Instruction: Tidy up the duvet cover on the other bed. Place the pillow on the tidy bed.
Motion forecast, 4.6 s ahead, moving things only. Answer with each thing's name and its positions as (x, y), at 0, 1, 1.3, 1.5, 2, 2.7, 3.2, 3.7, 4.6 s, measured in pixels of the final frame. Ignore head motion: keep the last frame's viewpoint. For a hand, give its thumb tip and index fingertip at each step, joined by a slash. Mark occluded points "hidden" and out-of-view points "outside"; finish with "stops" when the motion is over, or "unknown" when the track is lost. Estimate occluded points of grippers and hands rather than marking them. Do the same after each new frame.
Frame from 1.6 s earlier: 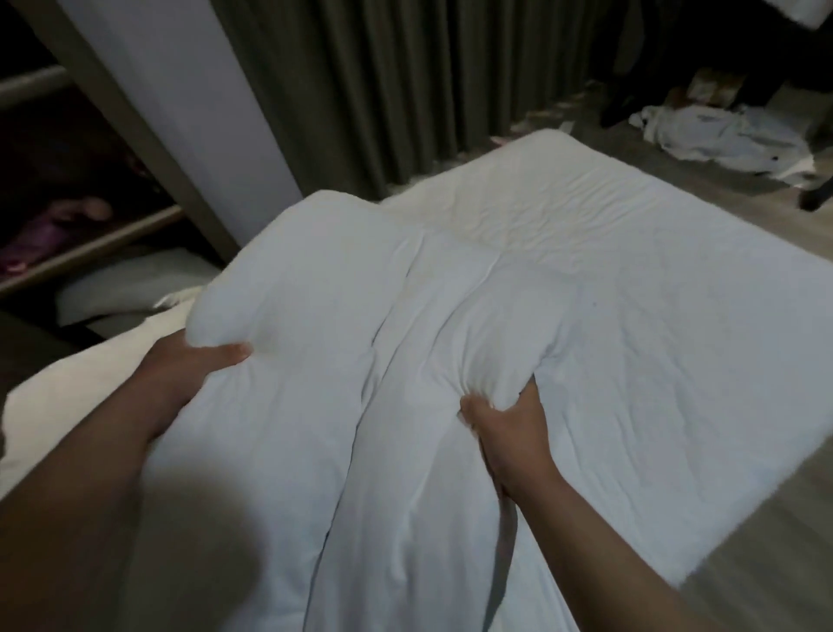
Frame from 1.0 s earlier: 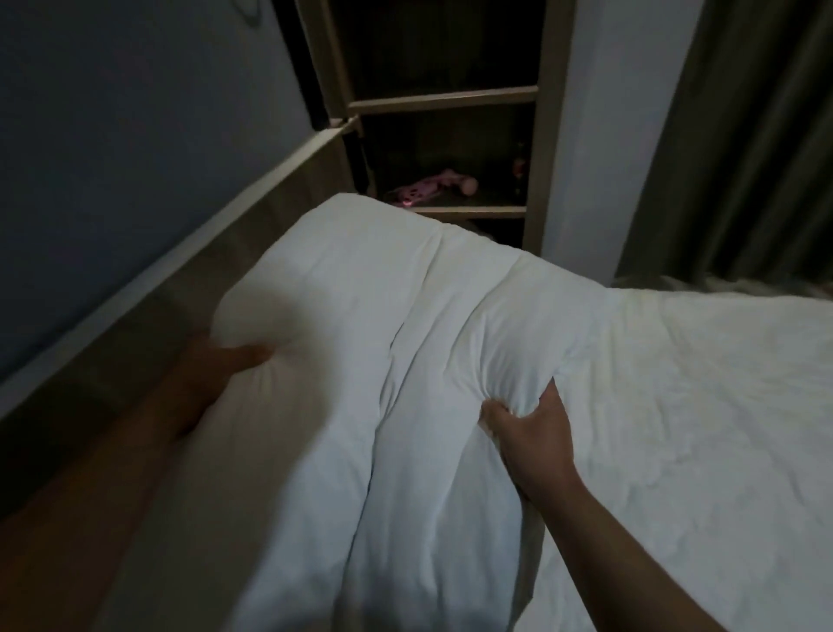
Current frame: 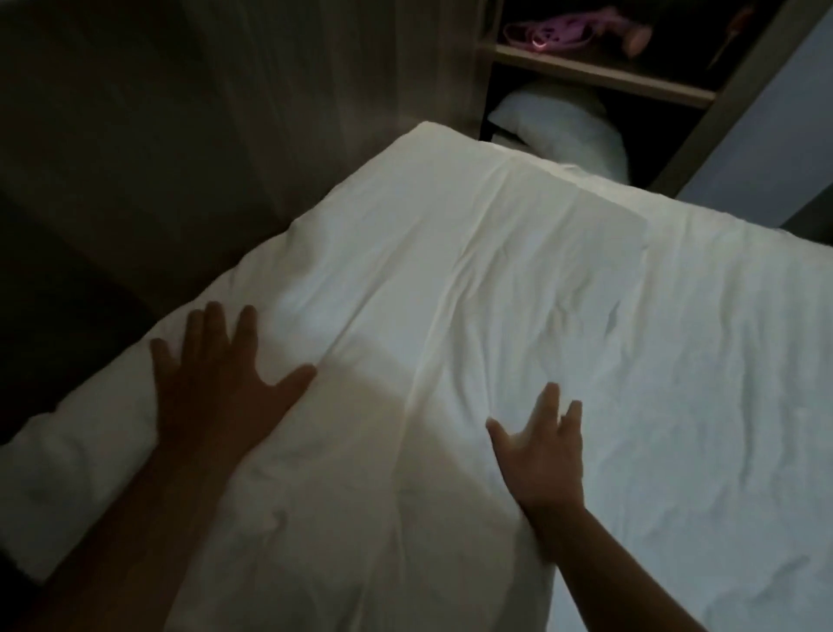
folded white duvet: (377, 365) (399, 398) (417, 419) (414, 422) (405, 407) (405, 375) (391, 388) (386, 421) (386, 421)
left hand: (313, 364)/(249, 306) (396, 584)/(327, 459) (426, 597)/(343, 478) (431, 623)/(369, 502) (274, 506)/(220, 435) (281, 490)/(236, 443) (259, 509)/(207, 459) outside unknown
right hand: (487, 420)/(550, 385) (450, 613)/(482, 561) outside/(535, 573) outside/(544, 601) (403, 568)/(447, 484) (391, 546)/(429, 480) (439, 594)/(448, 543) unknown

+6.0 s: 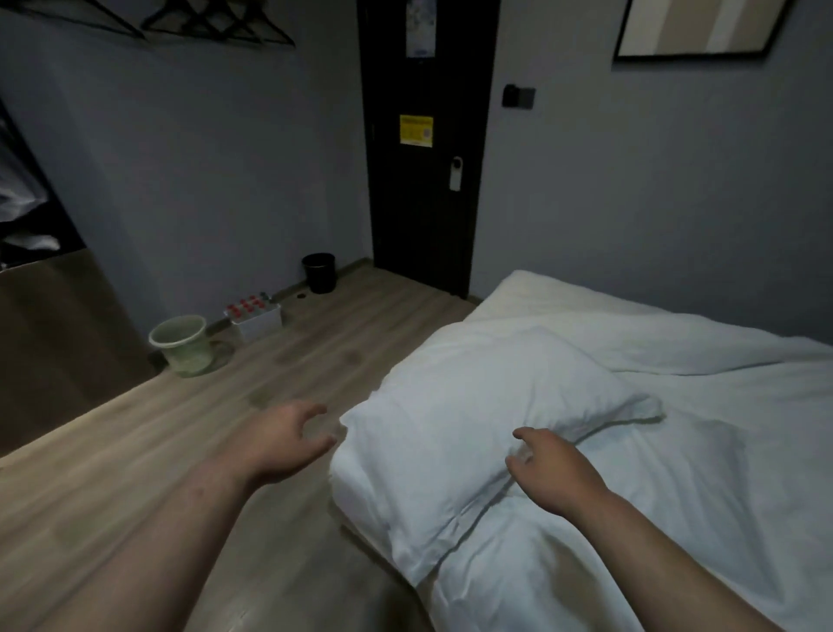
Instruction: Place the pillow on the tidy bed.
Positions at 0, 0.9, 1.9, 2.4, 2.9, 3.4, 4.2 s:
white pillow: (475, 417) (475, 417) (498, 402) (645, 494) hidden hidden hidden
left hand: (337, 433)/(326, 401) (431, 346)/(431, 338) (477, 357)/(479, 352) (611, 405)/(635, 396) outside unknown
right hand: (509, 454)/(513, 430) (542, 417)/(552, 421) (529, 397)/(544, 407) (674, 554)/(729, 584) unknown

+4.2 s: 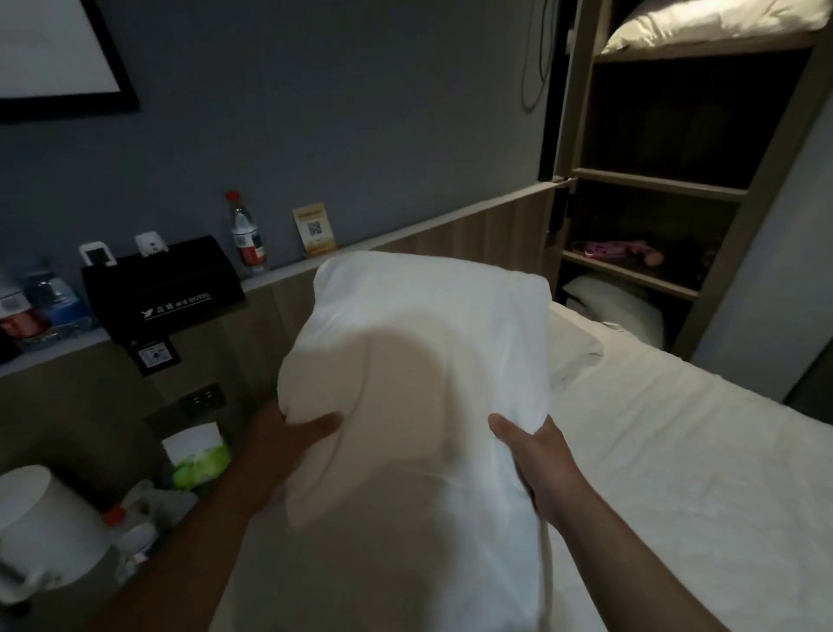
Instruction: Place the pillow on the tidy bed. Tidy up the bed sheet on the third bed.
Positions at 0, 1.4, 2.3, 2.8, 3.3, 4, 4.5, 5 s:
white pillow: (414, 437) (485, 353) (517, 358) stops
left hand: (339, 414)/(319, 393) (429, 324)/(424, 306) (442, 313)/(437, 313) (508, 351)/(516, 341) (568, 384)/(583, 378) outside unknown
right hand: (486, 421)/(495, 407) (456, 340)/(484, 335) (503, 337)/(506, 332) (618, 412)/(627, 404) (693, 511)/(721, 508) unknown

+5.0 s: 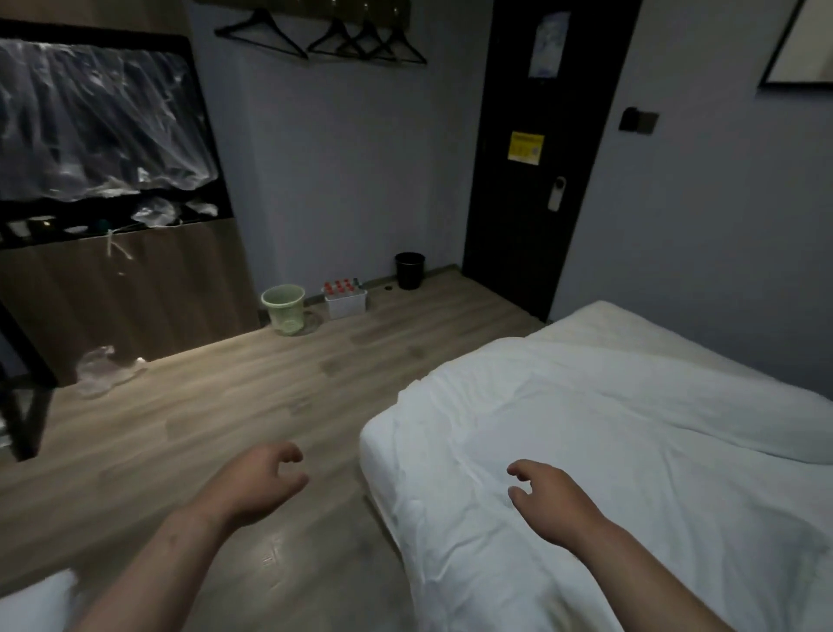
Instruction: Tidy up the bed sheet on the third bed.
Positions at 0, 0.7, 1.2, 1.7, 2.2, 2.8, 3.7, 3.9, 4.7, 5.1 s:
white pillow: (638, 502) (638, 502) (604, 482) (596, 473) (526, 433) (314, 528) hidden hidden hidden hidden
left hand: (306, 475)/(301, 458) (522, 402)/(518, 395) (543, 436)/(506, 412) (538, 431)/(510, 415) (462, 392)/(430, 387) (156, 581)/outside unknown
right hand: (513, 485)/(507, 466) (640, 483)/(646, 474) (612, 492)/(676, 509) (633, 481)/(643, 506) (583, 423)/(594, 441) (355, 432)/(384, 446) unknown

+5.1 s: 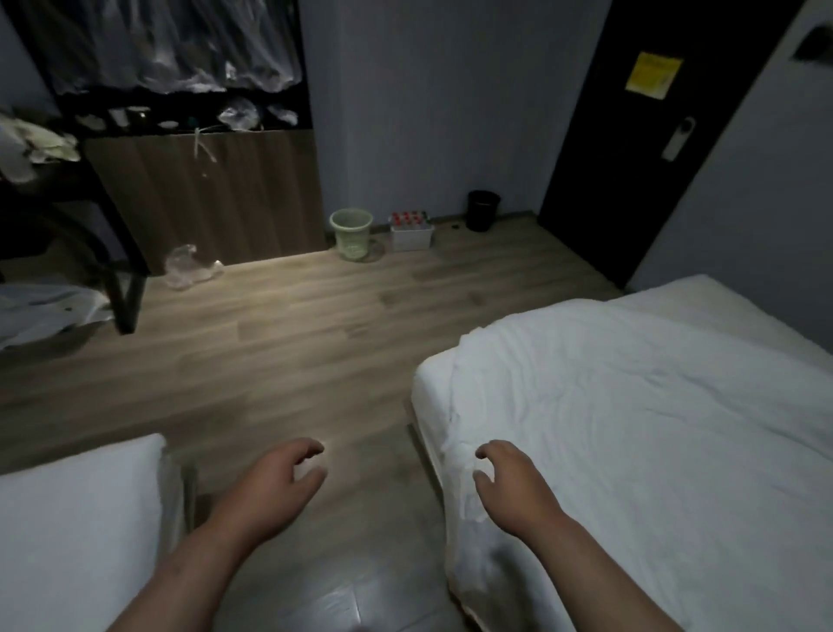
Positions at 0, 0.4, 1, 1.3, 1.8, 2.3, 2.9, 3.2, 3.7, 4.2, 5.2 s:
large white duvet: (677, 463) (677, 463) (677, 463) (677, 463) (677, 463) (677, 463) (677, 463) (640, 440) (637, 432) (628, 429) (644, 490)
left hand: (323, 469)/(329, 450) (352, 347)/(359, 337) (382, 265)/(390, 261) (412, 224)/(417, 220) (479, 201)/(488, 202) (514, 205)/(522, 206) (553, 270)/(567, 273) (559, 307)/(567, 309) (575, 291)/(568, 298) (611, 290)/(607, 290) (503, 374)/(540, 386)
right hand: (478, 470)/(476, 451) (483, 395)/(489, 383) (473, 316)/(483, 312) (478, 276)/(490, 276) (519, 253)/(531, 260) (520, 254)/(534, 266) (527, 313)/(542, 331) (498, 352)/(523, 370) (541, 344)/(528, 342) (555, 308)/(548, 315) (479, 414)/(450, 453)

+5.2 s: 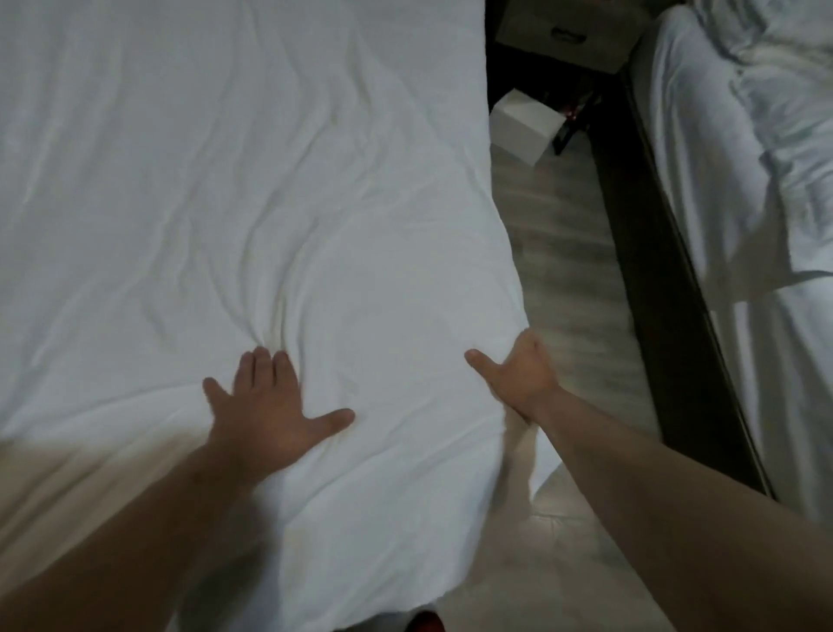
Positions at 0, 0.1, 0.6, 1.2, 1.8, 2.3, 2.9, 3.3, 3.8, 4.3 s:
large white duvet: (234, 222) (247, 214) (280, 238) (156, 212) (156, 212) (127, 193) (159, 241) (37, 174) (110, 195) (41, 156)
left hand: (350, 402)/(277, 349) (372, 386)/(297, 364) (370, 358)/(348, 382) (150, 483)/(147, 457) outside outside outside outside outside outside
right hand: (463, 347)/(520, 339) (481, 336)/(522, 338) (550, 412)/(551, 435) (348, 405)/(373, 369) outside outside outside outside outside outside

